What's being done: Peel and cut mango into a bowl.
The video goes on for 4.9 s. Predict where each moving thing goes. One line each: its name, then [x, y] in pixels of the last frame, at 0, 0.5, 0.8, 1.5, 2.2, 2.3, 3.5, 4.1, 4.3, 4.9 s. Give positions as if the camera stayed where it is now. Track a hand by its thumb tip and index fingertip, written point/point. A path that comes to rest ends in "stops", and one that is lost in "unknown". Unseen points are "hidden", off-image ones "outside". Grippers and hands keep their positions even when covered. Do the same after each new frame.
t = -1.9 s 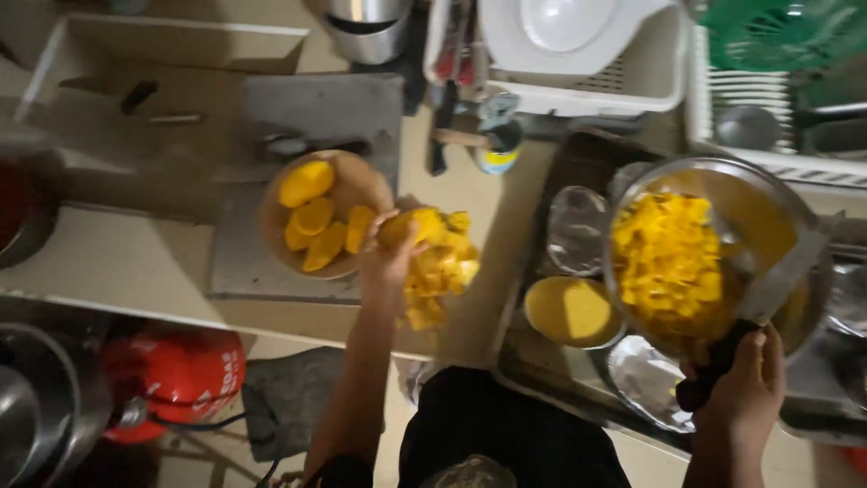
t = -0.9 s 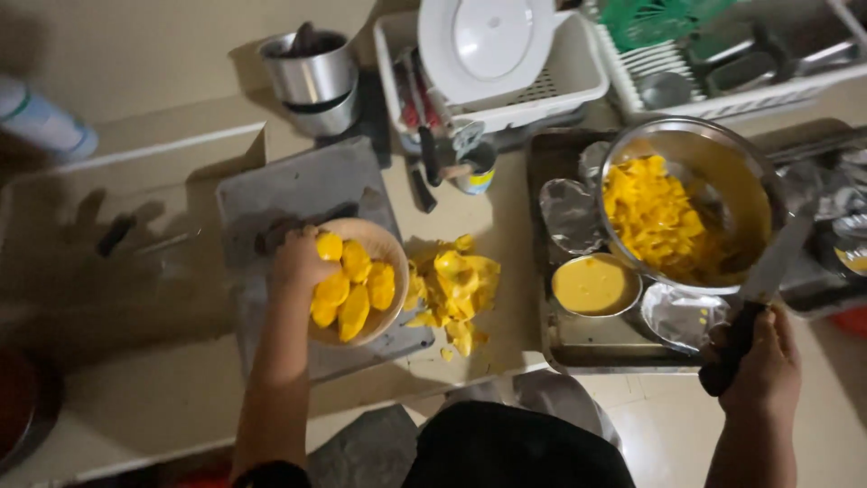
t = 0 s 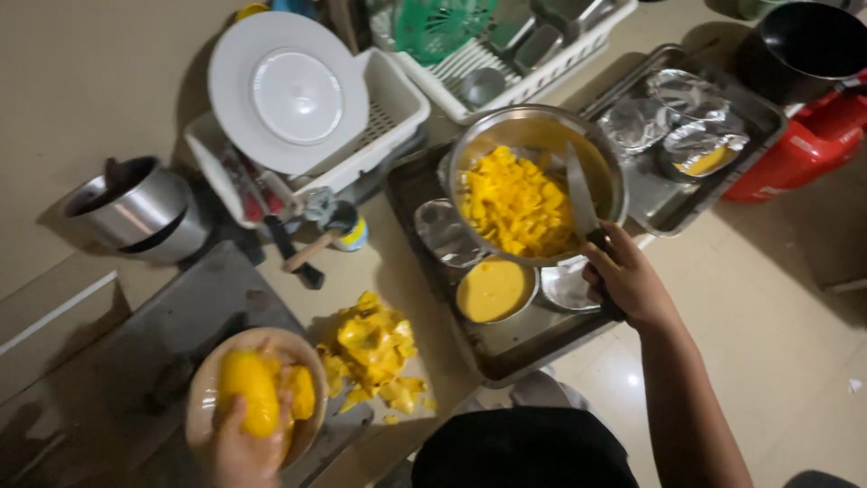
black-handled kitchen knife: [591, 228] [615, 228] [601, 220] [562, 195] [557, 187] [561, 185] [581, 193] [568, 180] [570, 167] [592, 240]
whole peeled mango: [249, 390] [543, 187] [556, 174] [541, 175] [554, 181] [561, 179] [553, 172] [565, 177] [571, 174] [512, 152]
left hand: [245, 394]/[251, 371] [487, 188]/[522, 159] [510, 174]/[534, 153] [503, 169]/[525, 155] [516, 166]/[552, 162] [523, 163]/[553, 158] [512, 163]/[522, 141] [523, 163]/[542, 148] [531, 160]/[541, 142] [471, 154]/[498, 141]
right hand: [586, 245]/[584, 235] [621, 242]/[610, 218] [612, 245]/[602, 221] [581, 253]/[582, 208] [580, 241]/[577, 207] [582, 239]/[580, 210] [590, 246]/[599, 205] [584, 246]/[588, 204] [588, 222]/[587, 192] [629, 308]/[611, 264]

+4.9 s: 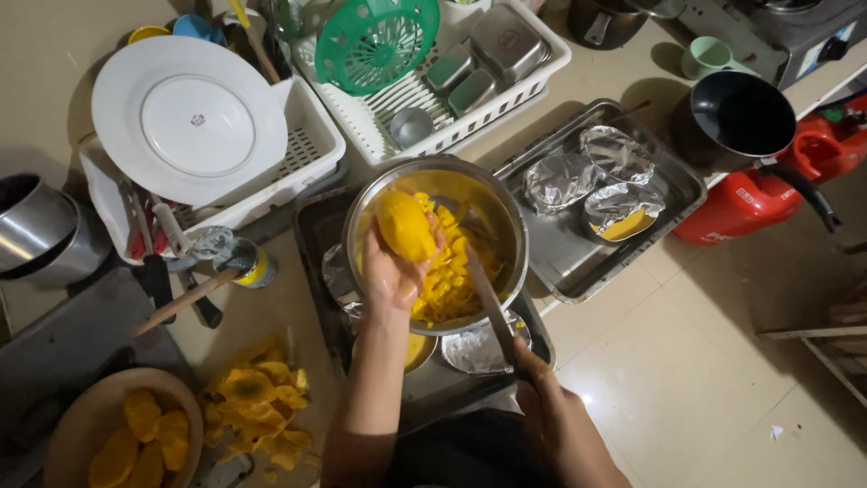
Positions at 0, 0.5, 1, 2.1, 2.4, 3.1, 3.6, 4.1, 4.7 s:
black-handled kitchen knife: [497, 320] [458, 266] [451, 259] [504, 261] [484, 221] [481, 245] [446, 263] [450, 245] [459, 293]
whole peeled mango: [405, 226] [437, 238] [442, 243] [406, 254] [431, 254] [416, 258] [417, 251] [432, 259] [401, 242]
left hand: [373, 216]/[408, 202] [403, 217]/[432, 203] [409, 221]/[437, 206] [364, 237]/[411, 217] [405, 235]/[433, 224] [375, 240]/[388, 214] [383, 237]/[404, 213] [403, 238]/[423, 215] [361, 232]/[387, 214]
right hand: [526, 401]/[514, 348] [472, 338]/[475, 293] [472, 326]/[470, 284] [493, 314]/[514, 275] [447, 281]/[493, 232] [472, 286]/[500, 246] [455, 327]/[461, 283] [458, 300]/[462, 257] [478, 368]/[482, 319]

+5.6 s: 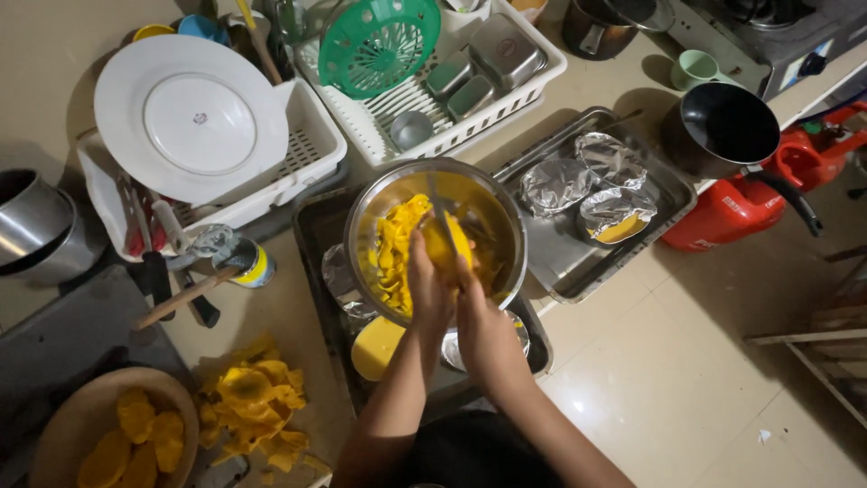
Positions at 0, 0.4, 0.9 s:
black-handled kitchen knife: [450, 244] [468, 343] [467, 285]
whole peeled mango: [446, 247] [399, 226] [412, 238]
left hand: [412, 228]/[440, 213] [363, 219]/[392, 202] [374, 214]/[398, 189]
right hand: [459, 304]/[469, 255] [503, 422]/[493, 374] [478, 351]/[488, 306]

